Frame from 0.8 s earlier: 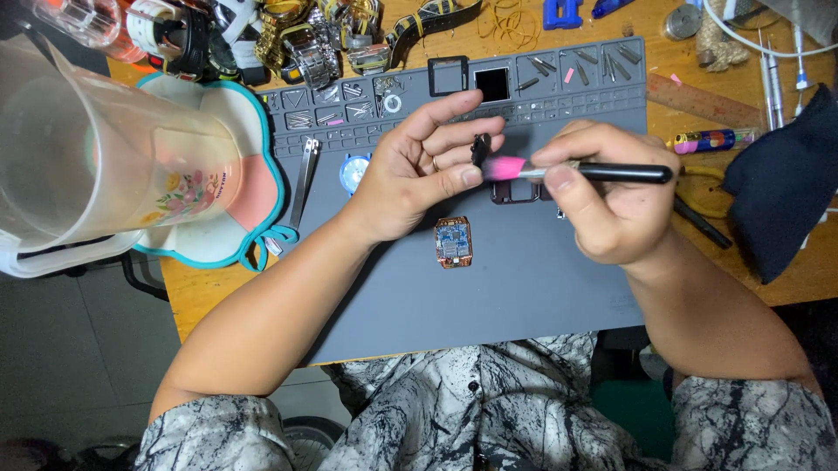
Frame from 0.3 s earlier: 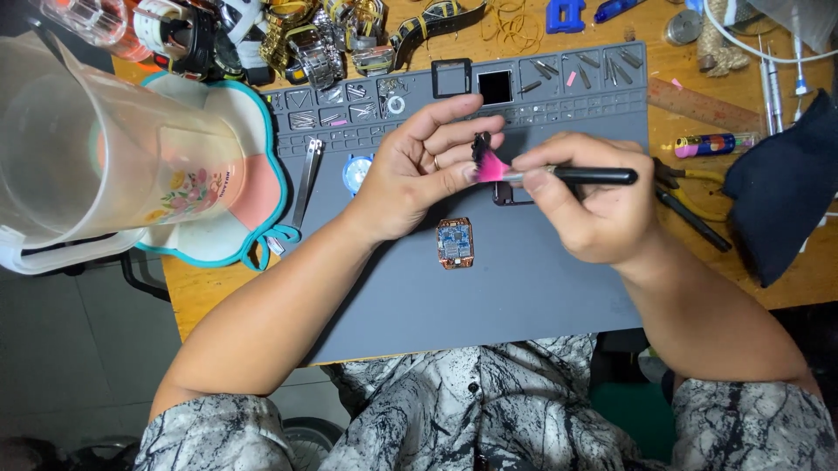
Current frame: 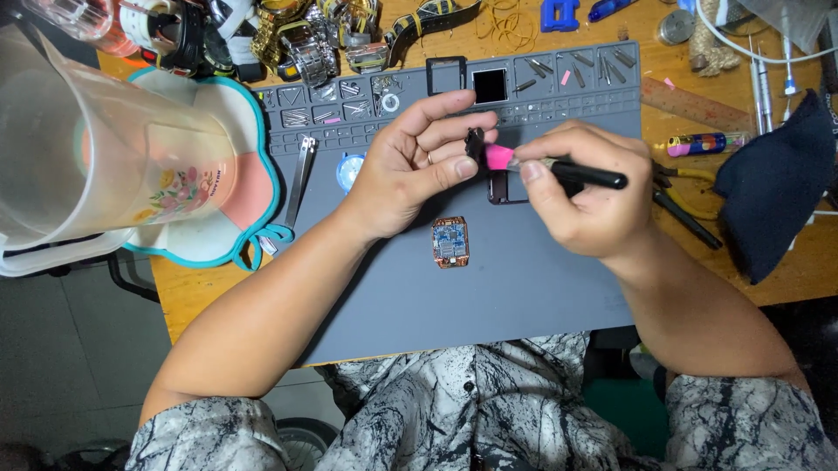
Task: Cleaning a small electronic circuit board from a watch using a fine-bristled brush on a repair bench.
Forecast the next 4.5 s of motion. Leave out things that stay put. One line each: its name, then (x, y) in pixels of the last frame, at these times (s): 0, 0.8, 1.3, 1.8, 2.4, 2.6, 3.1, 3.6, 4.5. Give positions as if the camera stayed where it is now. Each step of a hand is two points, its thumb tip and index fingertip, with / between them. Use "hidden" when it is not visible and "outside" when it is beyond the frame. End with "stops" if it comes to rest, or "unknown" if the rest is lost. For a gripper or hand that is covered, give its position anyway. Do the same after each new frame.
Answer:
pink-bristled brush with black handle: (555, 167) (535, 182) (530, 181) (531, 199) (539, 189) (548, 161) (528, 173) (576, 169) (608, 171)
left hand: (470, 169)/(471, 100) (460, 143)/(468, 127) (466, 152)/(461, 145) (461, 150)/(468, 128) (457, 147)/(467, 105) (456, 145)/(466, 104) (455, 147)/(467, 104) (476, 166)/(458, 98) (479, 169)/(434, 64)
right hand: (531, 159)/(523, 153) (506, 179)/(510, 158) (500, 171)/(502, 156) (500, 190)/(501, 172) (512, 180)/(512, 157) (522, 156)/(525, 139) (512, 164)/(513, 146) (541, 159)/(539, 148) (574, 155)/(569, 156)

